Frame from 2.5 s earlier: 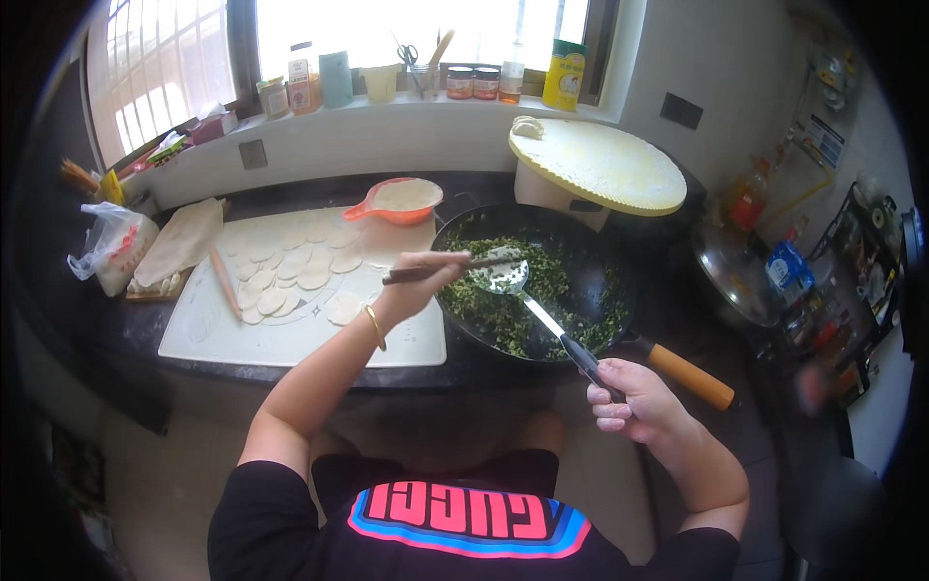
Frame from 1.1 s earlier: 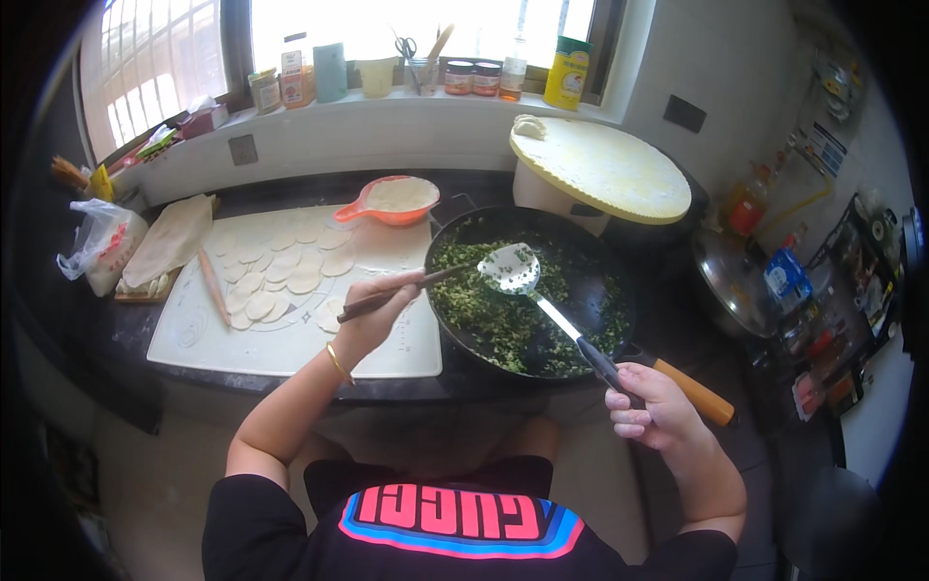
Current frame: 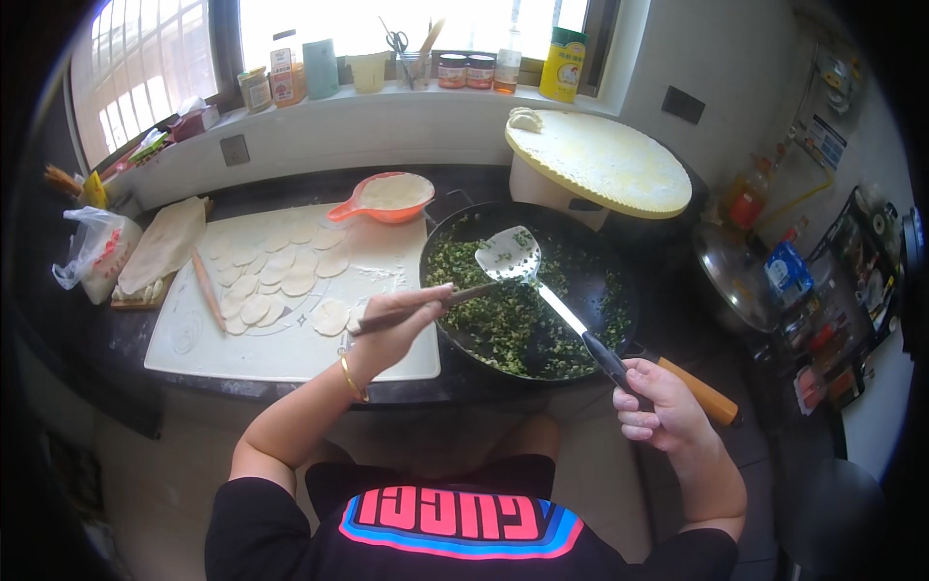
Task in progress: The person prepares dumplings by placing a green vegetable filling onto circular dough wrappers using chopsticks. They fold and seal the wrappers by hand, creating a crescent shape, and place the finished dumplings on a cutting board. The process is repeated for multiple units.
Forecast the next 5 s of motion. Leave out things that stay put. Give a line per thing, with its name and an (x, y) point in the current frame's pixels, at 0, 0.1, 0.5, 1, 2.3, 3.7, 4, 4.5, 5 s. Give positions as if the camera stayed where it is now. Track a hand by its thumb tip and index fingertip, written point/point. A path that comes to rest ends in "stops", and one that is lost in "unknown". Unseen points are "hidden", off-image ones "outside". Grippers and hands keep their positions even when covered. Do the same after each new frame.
dark wooden chopsticks: (424, 306) (419, 300) (410, 266) (445, 284) (451, 293) (455, 314) (459, 315) stops
slotted metal spatula with black handle: (572, 320) (573, 325) (572, 327) (573, 329) (613, 287) (662, 211) (622, 238) (636, 253) (631, 275)
chopped green vegetable filling: (511, 311) (511, 311) (511, 311) (511, 311) (508, 303) (511, 275) (511, 286) (508, 282) (505, 273)
left hand: (430, 304)/(443, 287) (426, 302)/(437, 285) (422, 268)/(429, 250) (452, 282)/(462, 264) (451, 303)/(464, 289) (451, 334)/(465, 308) (457, 337)/(470, 312) stops
right hand: (633, 368)/(617, 371) (633, 369)/(617, 372) (640, 374)/(620, 377) (642, 377)/(621, 378) (680, 289)/(686, 276) (702, 188)/(701, 189) (676, 222)/(673, 214) (689, 227)/(691, 228) (694, 258)/(696, 264)

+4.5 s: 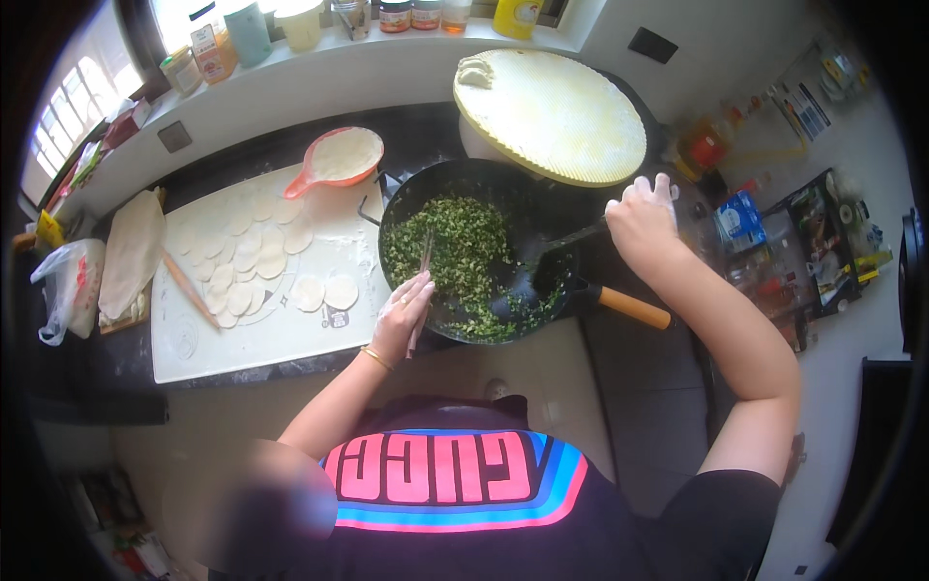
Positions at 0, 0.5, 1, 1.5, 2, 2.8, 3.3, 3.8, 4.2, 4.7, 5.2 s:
dark wooden chopsticks: (421, 290) (423, 291) (416, 282) (413, 282) (416, 283) (365, 280) (366, 279) (369, 285) (382, 289) (384, 295) (393, 306)
slotted metal spatula with black handle: (575, 237) (566, 260) (531, 276) (551, 274) (539, 268) (475, 209) (474, 213) (480, 220) (484, 217) (512, 203) (530, 236)
left hand: (421, 305)/(431, 283) (424, 305)/(432, 283) (421, 311)/(427, 281) (419, 304)/(425, 280) (419, 305)/(424, 280) (370, 278)/(360, 246) (370, 282)/(359, 249) (375, 285)/(365, 253) (387, 294)/(381, 265) (390, 301)/(383, 272) (402, 299)/(400, 279)
right hand: (628, 219)/(630, 217) (626, 254)/(629, 257) (591, 283)/(613, 286) (615, 278)/(636, 283) (589, 284)/(605, 276) (547, 223)/(544, 199) (539, 223)/(535, 203) (536, 227)/(536, 212) (537, 231)/(550, 224) (558, 231)/(569, 232) (572, 279)/(577, 258)

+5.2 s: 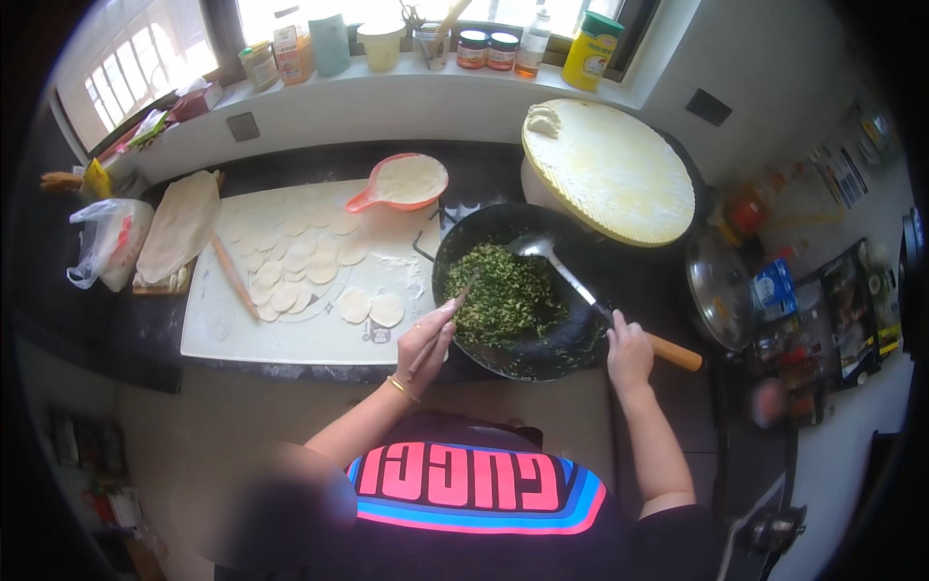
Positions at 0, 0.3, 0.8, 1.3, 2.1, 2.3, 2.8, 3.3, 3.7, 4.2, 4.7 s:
dark wooden chopsticks: (440, 331) (463, 337) (503, 361) (519, 352) (562, 339) (532, 324) (552, 299) (560, 318) (529, 308) (522, 304) (563, 298)
round dough wrapper: (386, 309) (386, 309) (386, 309) (386, 309) (387, 312) (392, 310) (383, 309) (402, 311) (412, 307) (419, 294) (475, 276)
left hand: (449, 326)/(451, 307) (483, 336)/(484, 324) (523, 360)/(526, 341) (513, 359)/(510, 335) (388, 310)/(385, 291) (390, 304)/(387, 292) (365, 309)/(379, 297) (377, 299)/(402, 290) (387, 293)/(414, 285) (385, 271)/(426, 271) (445, 246)/(486, 250)
right hand: (610, 332)/(617, 312) (595, 349)/(604, 329) (511, 352)/(513, 324) (509, 341)/(512, 332) (567, 332)/(559, 327) (539, 323)/(532, 316) (553, 294)/(548, 293) (565, 304)/(561, 306) (549, 295)/(545, 299) (556, 299)/(549, 306) (591, 296)/(584, 296)

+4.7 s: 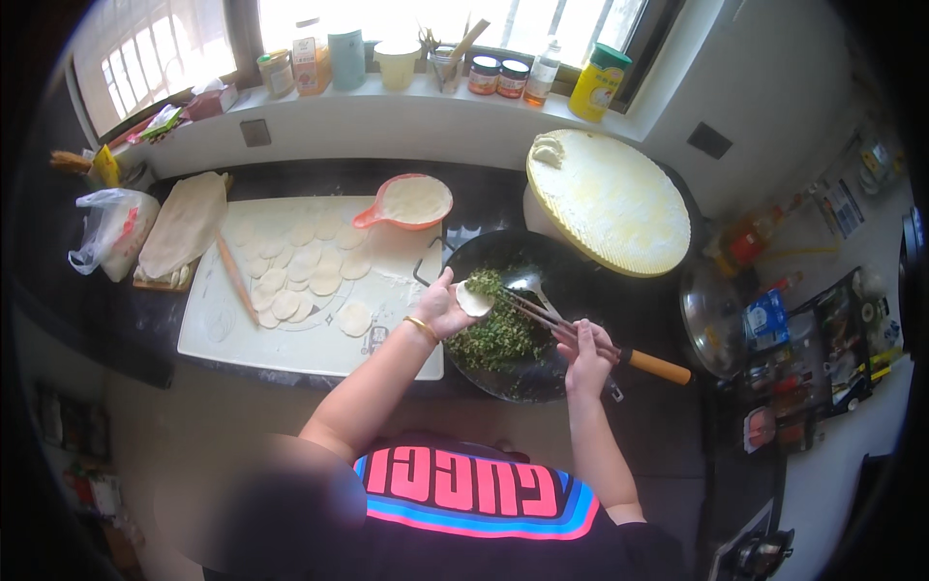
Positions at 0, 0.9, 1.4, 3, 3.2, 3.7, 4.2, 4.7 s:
dark wooden chopsticks: (559, 324) (564, 321) (550, 326) (539, 320) (544, 315) (526, 330) (554, 307) (542, 314)
round dough wrapper: (475, 298) (477, 302) (477, 308) (472, 317) (458, 309) (441, 295) (462, 308) (469, 307)
left hand: (447, 267)/(487, 274) (447, 264)/(492, 287) (444, 268)/(489, 292) (441, 276)/(482, 300) (428, 273)/(467, 290) (410, 262)/(447, 279) (429, 270)/(470, 288) (439, 271)/(479, 290)
right hand: (586, 322)/(579, 322) (600, 319)/(589, 322) (600, 314)/(589, 319) (582, 304)/(575, 310) (591, 303)/(584, 308) (573, 316)/(565, 323) (599, 294)/(589, 300) (587, 298)/(578, 305)

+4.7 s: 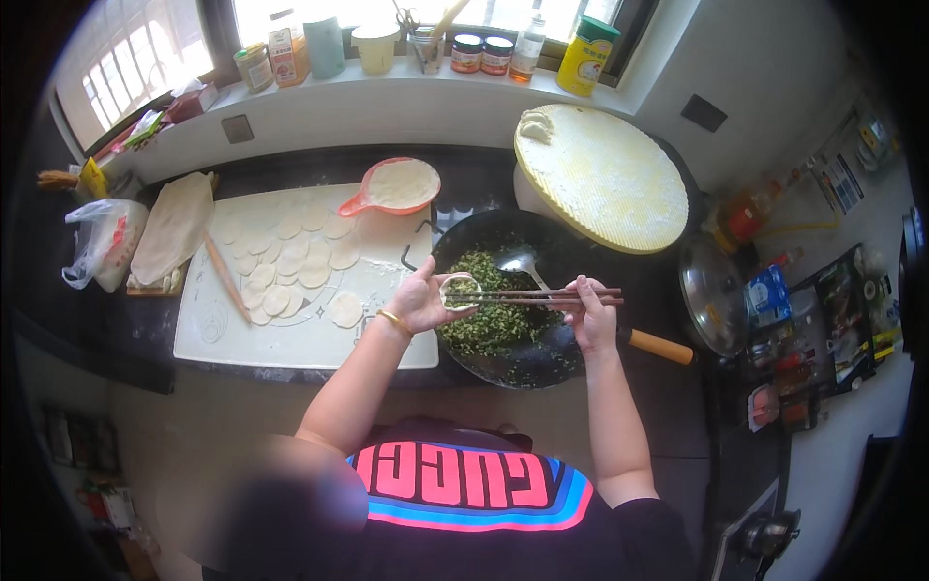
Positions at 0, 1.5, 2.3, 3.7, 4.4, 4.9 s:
dark wooden chopsticks: (537, 296) (538, 294) (533, 304) (509, 357) stops
round dough wrapper: (460, 292) (465, 296) (463, 304) (475, 309) (492, 301) (493, 300)
left hand: (428, 256)/(470, 274) (429, 257)/(475, 276) (432, 259)/(476, 287) (457, 266)/(496, 290) (489, 313)/(489, 287) (489, 309)/(493, 286)
right hand: (583, 278)/(573, 286) (589, 281)/(578, 288) (579, 284)/(570, 291) (492, 311)/(493, 301) (525, 292)/(520, 287) (511, 315)/(513, 302)

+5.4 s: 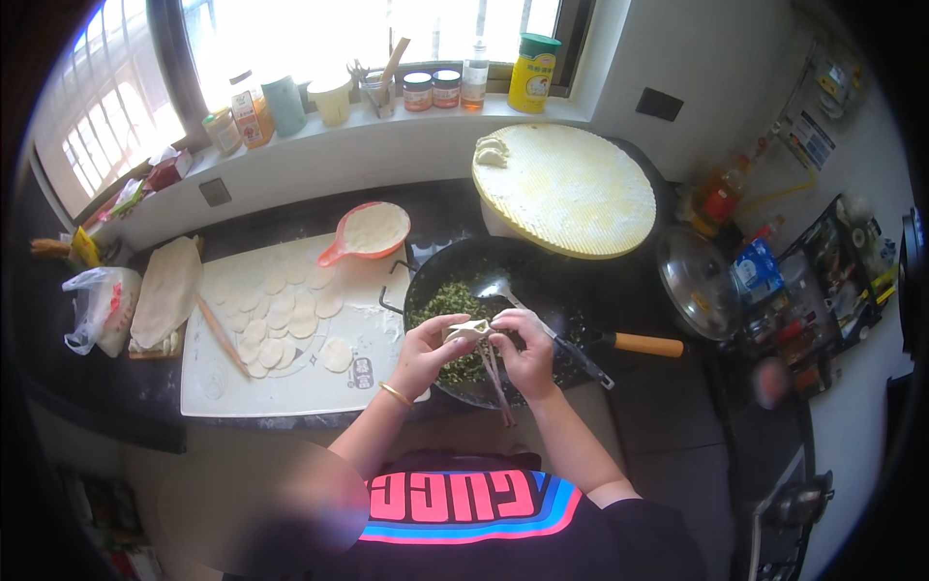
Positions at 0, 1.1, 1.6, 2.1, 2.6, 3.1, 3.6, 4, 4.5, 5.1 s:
round dough wrapper: (469, 331) (468, 328) (467, 328) (469, 315) (470, 309) (453, 324) (454, 321) (465, 320) (466, 331) (466, 336)
left hand: (464, 341)/(467, 318) (473, 347)/(472, 316) (479, 343)/(472, 307) (484, 330)/(483, 305) (480, 329)/(475, 293) (460, 341)/(450, 295) (455, 342)/(449, 289) (471, 334)/(444, 281) (467, 346)/(445, 295) (467, 352)/(459, 304)
right hand: (489, 335)/(496, 328) (487, 324)/(488, 322) (484, 326)/(485, 317) (487, 310)/(484, 303) (482, 307)/(480, 300) (458, 318)/(454, 312) (450, 313)/(451, 310) (466, 316)/(465, 311) (460, 324)/(461, 322) (471, 333)/(475, 331)

